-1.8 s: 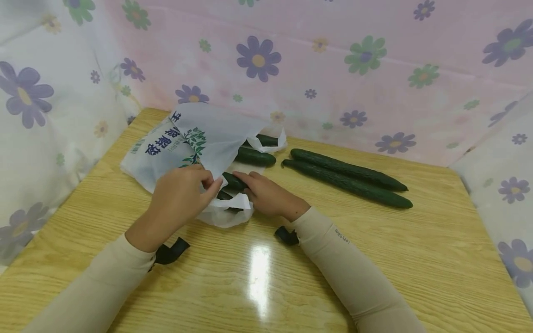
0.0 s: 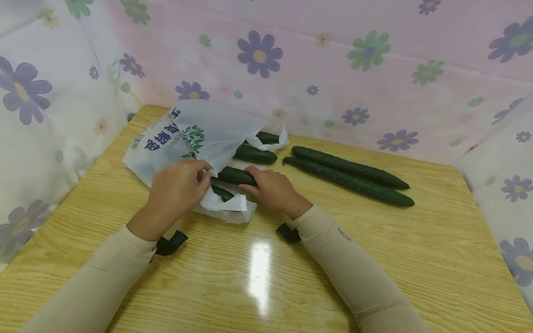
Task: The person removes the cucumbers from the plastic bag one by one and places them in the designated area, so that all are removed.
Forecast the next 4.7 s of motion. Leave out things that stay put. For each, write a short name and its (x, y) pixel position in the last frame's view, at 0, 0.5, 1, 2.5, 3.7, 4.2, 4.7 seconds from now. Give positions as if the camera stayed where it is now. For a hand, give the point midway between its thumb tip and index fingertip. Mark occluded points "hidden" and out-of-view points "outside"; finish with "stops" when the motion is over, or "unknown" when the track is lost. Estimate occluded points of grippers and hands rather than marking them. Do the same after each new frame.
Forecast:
dark green cucumber: (227, 174) (226, 173) (227, 174) (262, 172) (291, 179) (306, 182) (320, 183)
left hand: (214, 174) (211, 170) (209, 166) (205, 160) stops
right hand: (246, 183) (246, 182) (249, 182) (298, 177) (331, 185) (348, 188) (361, 190)

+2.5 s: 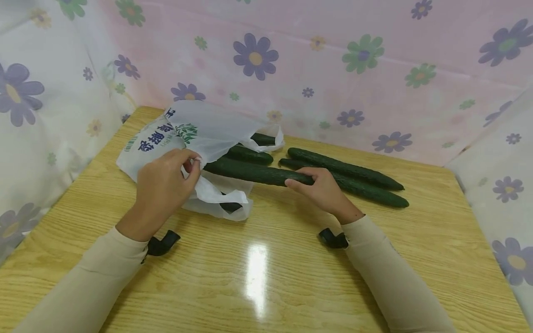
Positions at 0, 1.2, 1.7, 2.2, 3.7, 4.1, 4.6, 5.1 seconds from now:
dark green cucumber: (258, 174) (289, 181) (305, 183) (318, 184) (332, 188) stops
right hand: (294, 178) (327, 186) (343, 189) (356, 191) (372, 197) (370, 204) stops

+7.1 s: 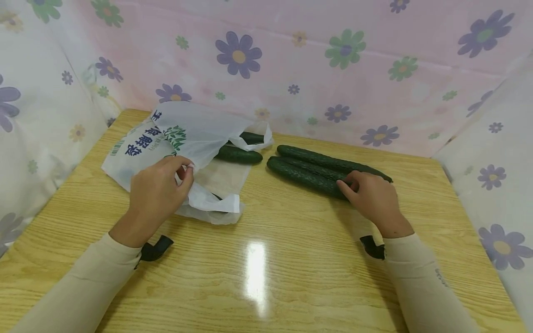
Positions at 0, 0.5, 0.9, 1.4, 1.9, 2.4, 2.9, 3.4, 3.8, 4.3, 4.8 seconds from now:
right hand: (347, 184) (333, 183) (322, 182) (308, 178) (295, 176) (282, 174) (263, 175) (243, 183) (231, 192) (234, 202) (228, 201)

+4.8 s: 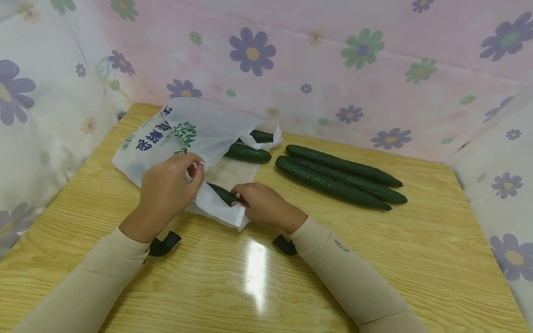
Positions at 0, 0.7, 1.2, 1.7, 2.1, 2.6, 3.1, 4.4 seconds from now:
dark green cucumber: (222, 192) (223, 188) (217, 188) (213, 187) (212, 187) (217, 183) (231, 180) (279, 183)
right hand: (237, 200) (241, 192) (227, 194) (225, 193) (222, 192) (236, 189) (249, 187) (303, 192)

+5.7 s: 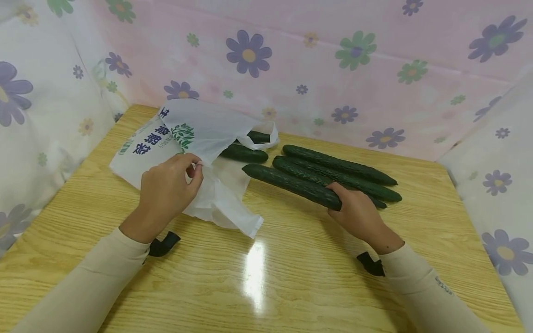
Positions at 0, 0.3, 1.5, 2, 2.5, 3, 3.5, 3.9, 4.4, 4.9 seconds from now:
dark green cucumber: (304, 189) (308, 190) (317, 192) (319, 193) (320, 195) (319, 195) stops
right hand: (332, 200) (336, 203) (344, 205) (343, 203) (345, 203) (349, 216) (353, 218) (350, 211) (339, 206) (322, 192)

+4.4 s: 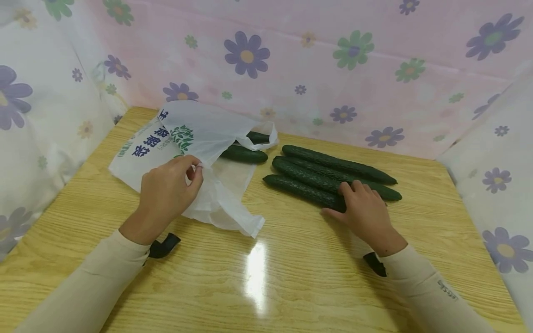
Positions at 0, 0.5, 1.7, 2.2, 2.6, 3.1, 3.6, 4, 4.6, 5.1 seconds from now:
right hand: (339, 205) (322, 192) (281, 180) (262, 172) (253, 168) (248, 158) (243, 157) (244, 158) (244, 154) (241, 154)

